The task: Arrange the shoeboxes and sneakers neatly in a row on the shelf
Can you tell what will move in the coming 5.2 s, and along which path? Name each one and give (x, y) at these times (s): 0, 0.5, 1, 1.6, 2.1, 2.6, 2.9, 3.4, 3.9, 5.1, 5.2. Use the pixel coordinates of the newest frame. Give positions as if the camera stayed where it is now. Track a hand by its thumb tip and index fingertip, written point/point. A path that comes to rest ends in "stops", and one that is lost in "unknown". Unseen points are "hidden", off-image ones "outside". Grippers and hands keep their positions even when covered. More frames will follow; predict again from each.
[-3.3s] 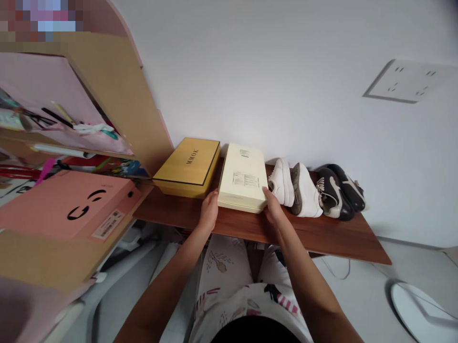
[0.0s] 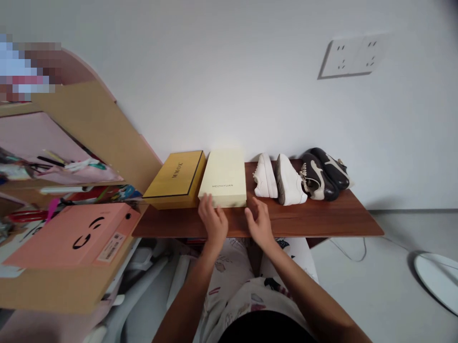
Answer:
white sneaker: (265, 177) (265, 177) (266, 175) (263, 167) (259, 173) (259, 174) stops
white sneaker: (290, 181) (290, 181) (290, 179) (286, 170) (282, 171) (280, 174) stops
black sneaker with cream laces: (316, 177) (316, 177) (316, 177) (316, 177) (316, 177) (316, 177) (316, 175) (314, 171) (304, 168) (304, 175) (304, 175)
left hand: (219, 204)/(213, 192) (267, 191)/(265, 176) (275, 189)/(263, 181) (273, 190)/(269, 178) (266, 185)/(266, 181) (283, 185)/(283, 172) (329, 197)/(315, 180) (333, 196)/(324, 187) (318, 193)/(317, 185) (318, 209)/(323, 192) (301, 226)/(306, 210)
right hand: (245, 210)/(249, 200) (233, 275)/(230, 279) (291, 196)/(295, 193) (286, 188)/(290, 182) (280, 190)/(282, 184) (299, 184)/(300, 177) (348, 176)/(355, 173) (336, 180)/(342, 175) (333, 185)/(336, 177) (331, 191)/(330, 178) (326, 208)/(323, 195)

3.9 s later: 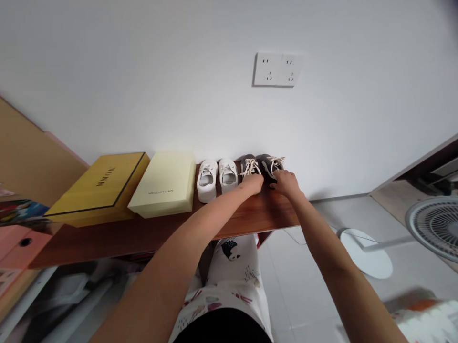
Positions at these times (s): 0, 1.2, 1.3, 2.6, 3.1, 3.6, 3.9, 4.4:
cream shoebox: (165, 183) (165, 183) (165, 183) (167, 184) (175, 185) (176, 184) (173, 186) (168, 184)
mustard yellow shoebox: (101, 188) (101, 188) (101, 188) (100, 185) (101, 191) (111, 189) (107, 190) (106, 190)
left hand: (259, 194)/(259, 186) (255, 209)/(259, 193) (238, 229)/(242, 213) (66, 204)/(57, 209) (104, 231)/(110, 225) (122, 223)/(121, 225) (116, 223)/(111, 216) (216, 189)/(214, 173)
right hand: (272, 185)/(274, 178) (268, 191)/(267, 180) (261, 208)/(260, 196) (169, 197)/(178, 201) (148, 221)/(144, 219) (154, 221)/(152, 222) (152, 229)/(149, 225) (223, 189)/(228, 183)

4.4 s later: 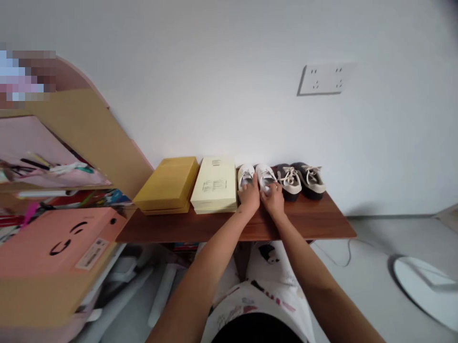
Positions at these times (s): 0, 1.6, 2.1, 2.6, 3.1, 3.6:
left hand: (257, 191)/(255, 176) (298, 192)/(291, 182) (287, 184)/(292, 170) (264, 212)/(271, 197) (253, 226)/(255, 213) (225, 230)/(230, 221)
right hand: (263, 191)/(267, 187) (324, 184)/(330, 184) (234, 245)/(237, 244) (182, 325)/(186, 313) (183, 307)/(187, 303) outside/(150, 341)

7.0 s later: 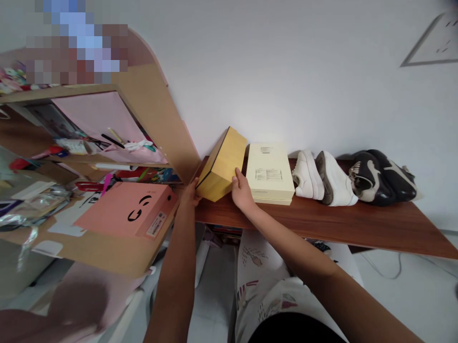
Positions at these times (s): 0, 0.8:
right hand: (234, 175)/(236, 169) (225, 182)/(232, 181)

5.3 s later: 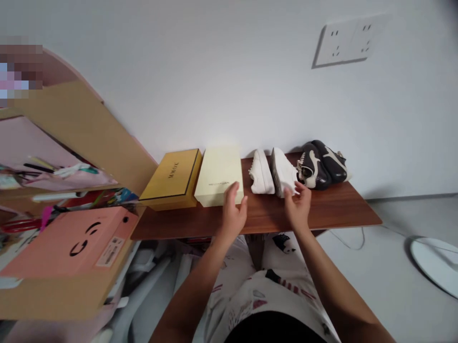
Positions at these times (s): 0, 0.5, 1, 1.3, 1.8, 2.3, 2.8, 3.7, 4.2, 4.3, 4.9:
left hand: (243, 200)/(237, 185) (273, 190)/(259, 181) (272, 193)/(271, 180) (270, 191)/(270, 179) (270, 191)/(269, 178) (268, 193)/(268, 177) (320, 191)/(308, 176) (319, 186)/(320, 176) (305, 229)/(304, 210) (290, 241)/(291, 224) (211, 215)/(209, 210)
right hand: (285, 193)/(293, 186) (282, 189)/(287, 183) (284, 191)/(287, 181) (281, 191)/(282, 181) (278, 190)/(278, 180) (284, 192)/(287, 176) (332, 175)/(337, 174) (329, 183)/(331, 175) (321, 211)/(325, 198) (316, 225)/(315, 212) (312, 232)/(311, 222)

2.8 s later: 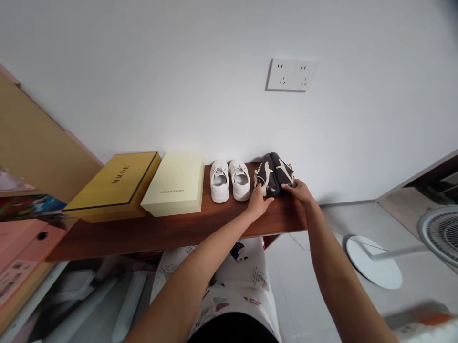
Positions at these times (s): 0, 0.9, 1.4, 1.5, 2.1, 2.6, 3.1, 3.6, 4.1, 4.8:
mustard yellow shoebox: (116, 185) (116, 185) (116, 185) (116, 185) (116, 185) (116, 188) (107, 187) (124, 185) stops
white sneaker: (240, 179) (240, 179) (240, 179) (240, 179) (240, 179) (240, 179) (240, 179) (240, 179) (240, 179) (249, 179)
left hand: (271, 200)/(263, 185) (272, 195)/(274, 185) (255, 236)/(256, 218) (241, 250)/(244, 232) (157, 227)/(158, 221) (96, 202)/(93, 208) (125, 217)/(120, 214) (135, 223)/(133, 223) (156, 216)/(153, 210) (220, 190)/(212, 191)
right hand: (282, 185)/(287, 185) (281, 192)/(282, 185) (270, 219)/(274, 206) (265, 232)/(266, 220) (262, 239)/(263, 229) (177, 199)/(180, 207) (153, 214)/(153, 206) (166, 220)/(164, 219) (223, 210)/(226, 201) (254, 187)/(258, 188)

